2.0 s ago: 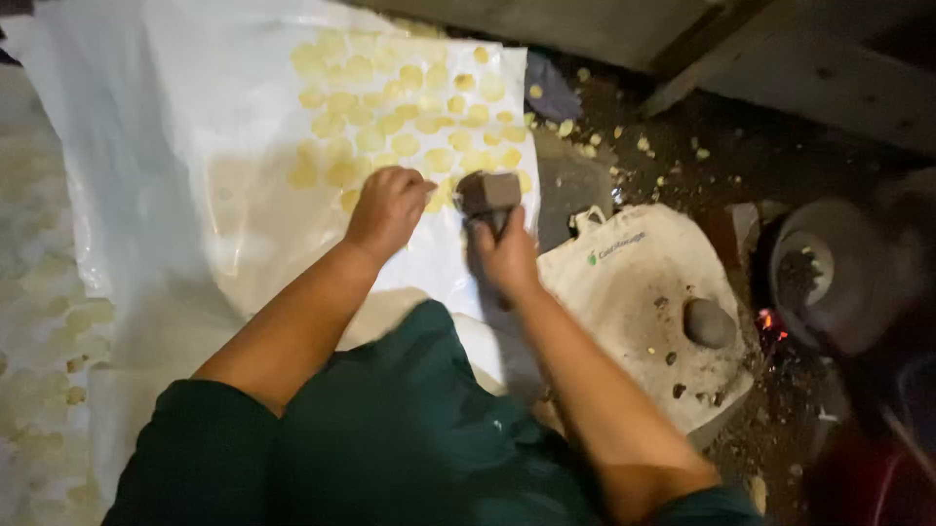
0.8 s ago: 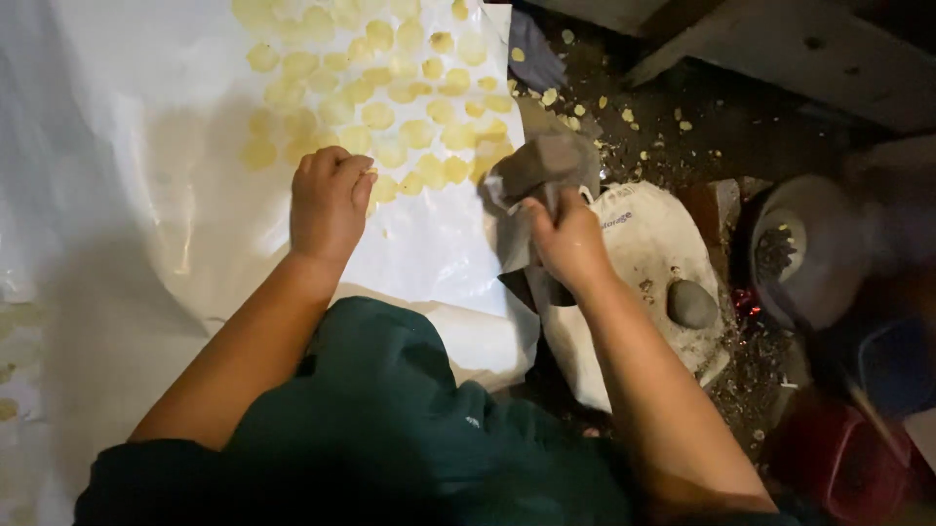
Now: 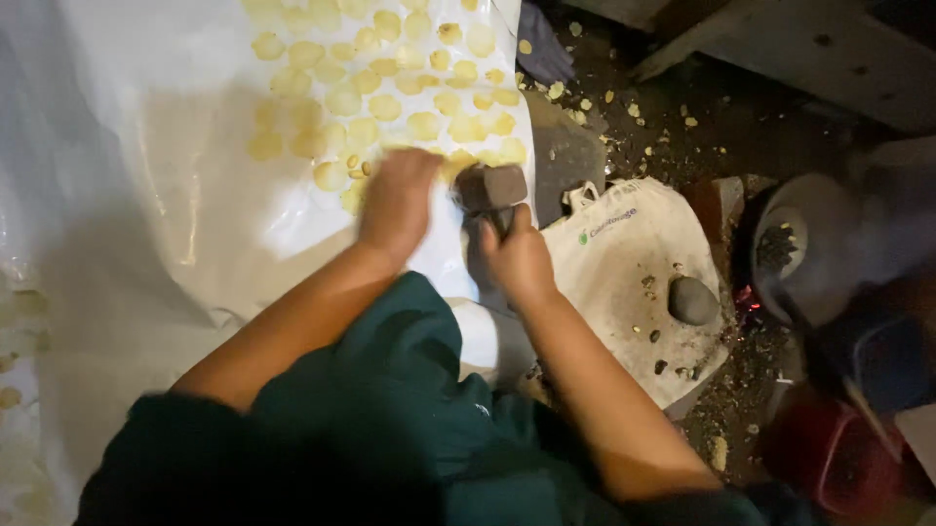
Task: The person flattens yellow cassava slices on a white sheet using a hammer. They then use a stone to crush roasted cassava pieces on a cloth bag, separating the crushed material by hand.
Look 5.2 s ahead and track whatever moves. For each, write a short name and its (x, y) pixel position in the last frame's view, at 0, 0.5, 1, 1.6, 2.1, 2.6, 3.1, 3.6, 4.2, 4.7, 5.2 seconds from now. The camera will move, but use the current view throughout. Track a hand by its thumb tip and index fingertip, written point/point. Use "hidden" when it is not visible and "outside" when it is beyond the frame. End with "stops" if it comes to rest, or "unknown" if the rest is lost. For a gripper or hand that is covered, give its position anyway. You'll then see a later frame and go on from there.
hammer with dark wooden handle: (494, 207) (491, 203) (509, 182) (481, 186) (496, 179) (448, 195) (440, 182) (415, 212) (295, 171) (297, 180) (304, 178)
left hand: (440, 180)/(441, 165) (370, 173)/(378, 156) (428, 201)/(438, 180) (358, 174)/(357, 163) (408, 211)/(399, 198) (351, 178)/(357, 169) (219, 167)/(219, 144) (260, 190)/(268, 177) (235, 223)/(221, 208) (234, 218)/(233, 221) (235, 222)/(232, 223)
right hand: (484, 226)/(511, 223) (477, 221)/(507, 218) (495, 200)/(520, 202) (465, 208)/(496, 206) (478, 208)/(509, 208) (431, 215)/(463, 211) (428, 209)/(463, 201) (408, 235)/(435, 221) (301, 201)/(327, 177) (307, 207)/(331, 190) (306, 200)/(336, 185)

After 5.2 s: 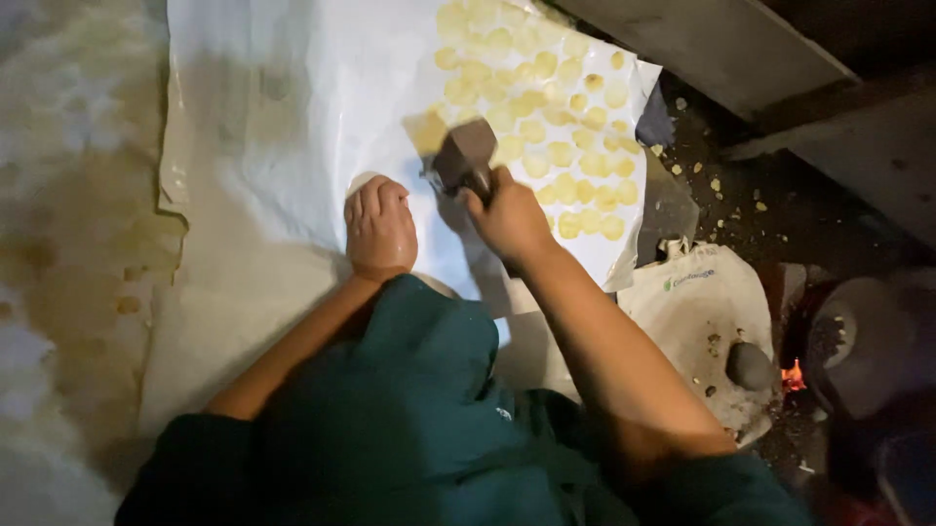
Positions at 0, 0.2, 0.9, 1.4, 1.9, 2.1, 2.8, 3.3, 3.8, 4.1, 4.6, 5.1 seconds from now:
hammer with dark wooden handle: (472, 175) (533, 277) (533, 292) (554, 256) (561, 235) (565, 251) stops
long wooden-handled ladle: (862, 440) (862, 440) (862, 440) (862, 440) (862, 440) (862, 440) (862, 440) (883, 442) (892, 458) stops
white sheet with yellow slices: (417, 146) (417, 146) (413, 156) (449, 128) (449, 120) stops
left hand: (403, 197)/(403, 197) (420, 178)/(415, 168) (441, 15)/(441, 25) (510, 41)/outside (514, 192)/(493, 132) (510, 193)/(490, 134) (836, 273)/(834, 225) (728, 387)/(721, 375) (727, 387)/(722, 377) (732, 390)/(733, 380) (733, 419)/(733, 411) (753, 421)/(743, 412)
right hand: (467, 193)/(490, 187) (529, 297)/(550, 291) (528, 322)/(545, 304) (545, 274)/(560, 271) (545, 252)/(559, 253) (679, 230)/(648, 227) (708, 382)/(728, 341) (903, 459)/(917, 483) (922, 513)/(909, 499) (916, 513)/(900, 491) (837, 332)/(856, 347) (812, 326)/(815, 332)

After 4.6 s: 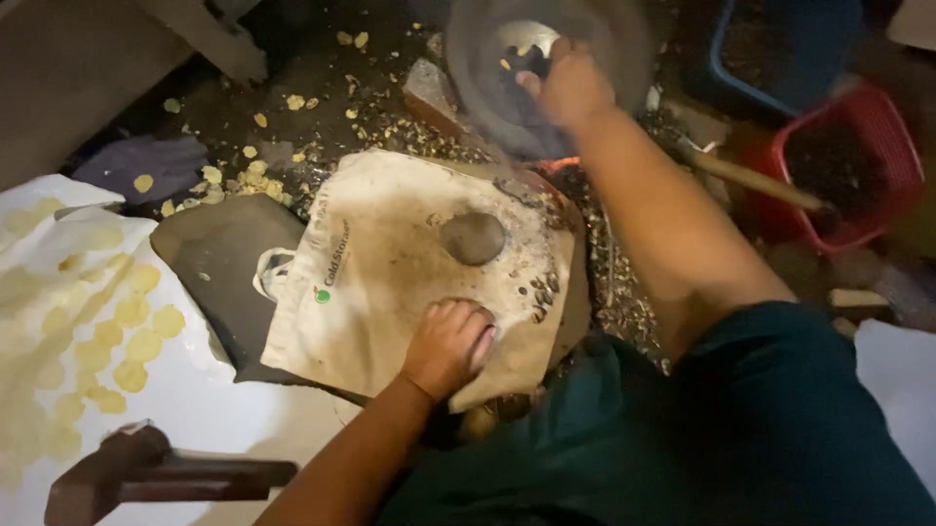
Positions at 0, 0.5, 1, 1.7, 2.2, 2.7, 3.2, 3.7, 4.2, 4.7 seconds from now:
round grey stone: (472, 238) (472, 238) (460, 214) (542, 268) (539, 275) (539, 273) (497, 289) (510, 286) (494, 269) (500, 278)
handful of small roasted pieces: hidden hidden (418, 288) (452, 306) (459, 312) (466, 309) (453, 305) (459, 304) (437, 301) (435, 310)
left hand: (495, 331)/(488, 323) (495, 325)/(488, 320) (395, 264)/(438, 253) (476, 309)/(476, 297) (473, 305)/(468, 296) (478, 309)/(473, 290) (462, 307)/(461, 285) (476, 297)/(466, 288) (450, 302)/(447, 283) (455, 306)/(434, 279)
right hand: (520, 75)/(557, 52) (528, 69)/(540, 67) (447, 245)/(438, 214) (528, 305)/(533, 268) (527, 308)/(519, 268) (526, 306)/(526, 268) (496, 325)/(483, 286) (507, 324)/(501, 284) (482, 307)/(480, 267) (489, 315)/(486, 273)

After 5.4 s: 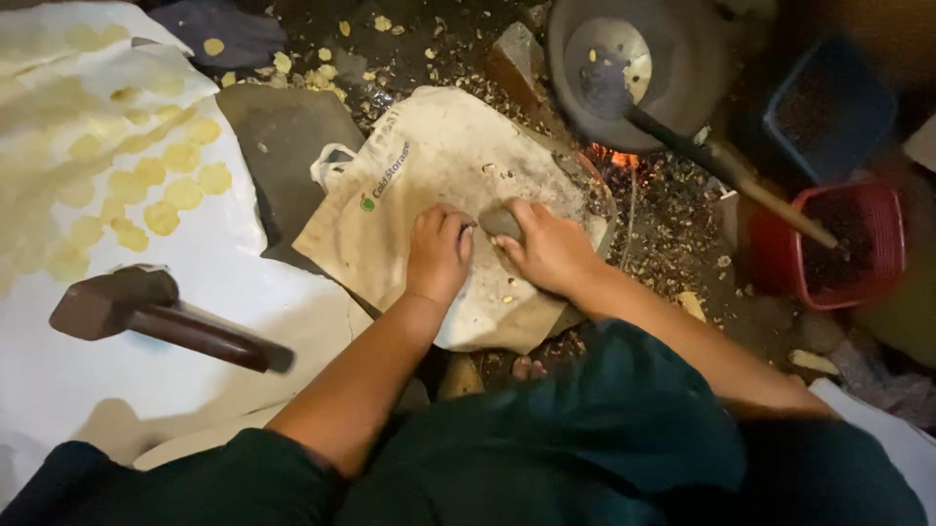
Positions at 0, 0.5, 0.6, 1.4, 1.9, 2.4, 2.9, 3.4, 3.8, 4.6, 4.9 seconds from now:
round grey stone: (500, 222) (503, 215) (505, 212) (500, 206) (505, 215) (504, 206) (503, 216) (479, 214) (495, 205) (550, 206) (550, 206)
handful of small roasted pieces: (468, 228) (461, 227) (462, 224) (460, 224) (504, 244) stops
left hand: (470, 230)/(470, 226) (460, 238)/(462, 220) (461, 233)/(463, 220) (459, 230)/(461, 218) (482, 233)/(474, 222) (453, 235)/(462, 221) (455, 224)/(456, 216) (465, 239)/(454, 206) (477, 243)/(468, 200) (208, 482)/(207, 447) (129, 478)/(125, 477)
right hand: (503, 244)/(502, 209) (502, 232)/(502, 195) (504, 230)/(508, 196) (501, 221)/(506, 189) (508, 238)/(505, 200) (505, 221)/(513, 190) (501, 234)/(512, 205) (490, 238)/(491, 198) (496, 226)/(501, 192) (528, 263)/(529, 263) (531, 263)/(531, 246)

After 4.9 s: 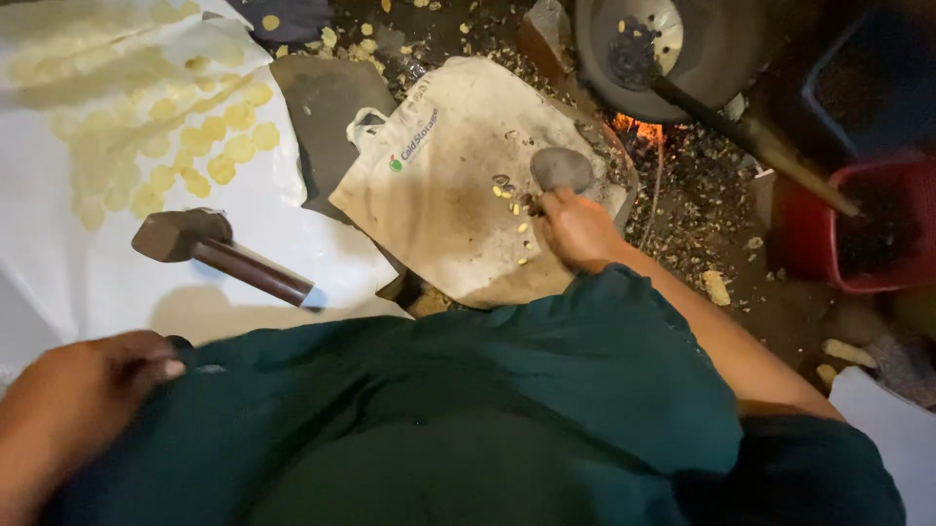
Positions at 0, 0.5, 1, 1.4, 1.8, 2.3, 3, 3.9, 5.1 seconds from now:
hammer with dark wooden handle: (218, 254) (218, 254) (218, 254) (218, 254) (218, 254) (218, 254) (218, 254) (211, 241) (160, 170)
handful of small roasted pieces: (510, 197) (510, 197) (510, 197) (510, 197) (510, 197) (481, 215) (450, 186) hidden hidden
left hand: (176, 369)/(173, 370) (319, 295)/(308, 302) (520, 247)/(524, 241) (494, 186)/(494, 178) (498, 180)/(501, 180) (484, 183)/(506, 204) (456, 156)/(469, 164) (154, 220)/(155, 209) (127, 242)/(118, 236)
right hand: (538, 222)/(540, 207) (540, 232)/(537, 225) (564, 222)/(553, 211) (553, 219)/(544, 209) (538, 227)/(538, 219) (516, 196)/(513, 190) (496, 198)/(491, 191) (202, 270)/(217, 241) (141, 200)/(171, 176)

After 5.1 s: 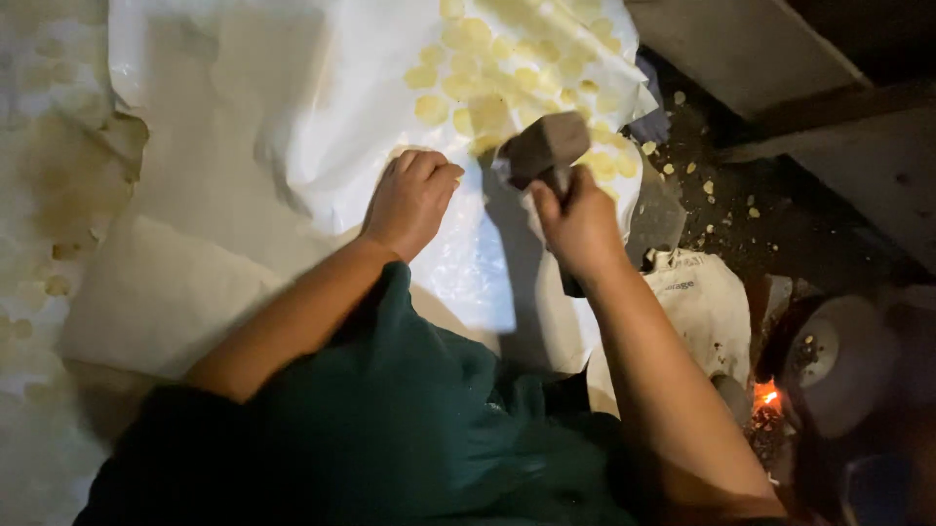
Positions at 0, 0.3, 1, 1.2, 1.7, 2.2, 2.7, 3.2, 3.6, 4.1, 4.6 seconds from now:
hammer with dark wooden handle: (553, 172) (531, 180) (524, 165) (506, 193) (482, 205) (483, 186) (493, 126) (482, 171) (575, 118) (472, 162) (531, 52)
left hand: (456, 182)/(458, 173) (463, 186)/(462, 175) (435, 173)/(432, 168) (433, 183)/(433, 176) (416, 177)/(416, 172) (410, 170)/(410, 163) (409, 157)/(405, 154) (399, 182)/(405, 171) (430, 192)/(418, 140) (393, 209)/(391, 193) (407, 156)/(395, 146)
right hand: (532, 186)/(561, 189) (513, 196)/(539, 192) (503, 190)/(535, 187) (489, 211)/(516, 202) (470, 225)/(498, 218) (467, 205)/(494, 205) (474, 148)/(484, 137) (463, 189)/(493, 182) (497, 179)/(508, 194) (446, 188)/(478, 181) (478, 85)/(502, 118)

